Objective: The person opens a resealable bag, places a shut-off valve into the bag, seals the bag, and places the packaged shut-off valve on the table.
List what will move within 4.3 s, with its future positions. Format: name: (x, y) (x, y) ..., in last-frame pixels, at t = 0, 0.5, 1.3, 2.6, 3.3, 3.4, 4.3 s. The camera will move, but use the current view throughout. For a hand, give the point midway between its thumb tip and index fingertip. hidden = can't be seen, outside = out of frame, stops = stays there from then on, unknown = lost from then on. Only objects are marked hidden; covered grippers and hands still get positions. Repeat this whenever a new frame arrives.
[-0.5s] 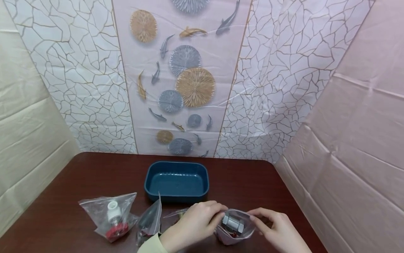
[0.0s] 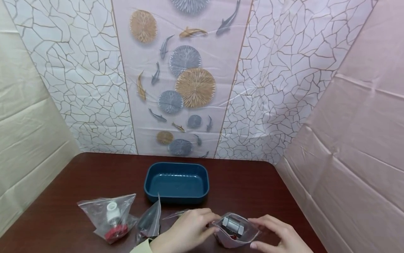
clear resealable bag with metal shut-off valve: (235, 230) (231, 230) (231, 230) (223, 231) (224, 231) (225, 230) (230, 231)
right hand: (254, 229) (259, 230) (260, 232) (220, 222) (226, 221) (229, 222) (253, 229)

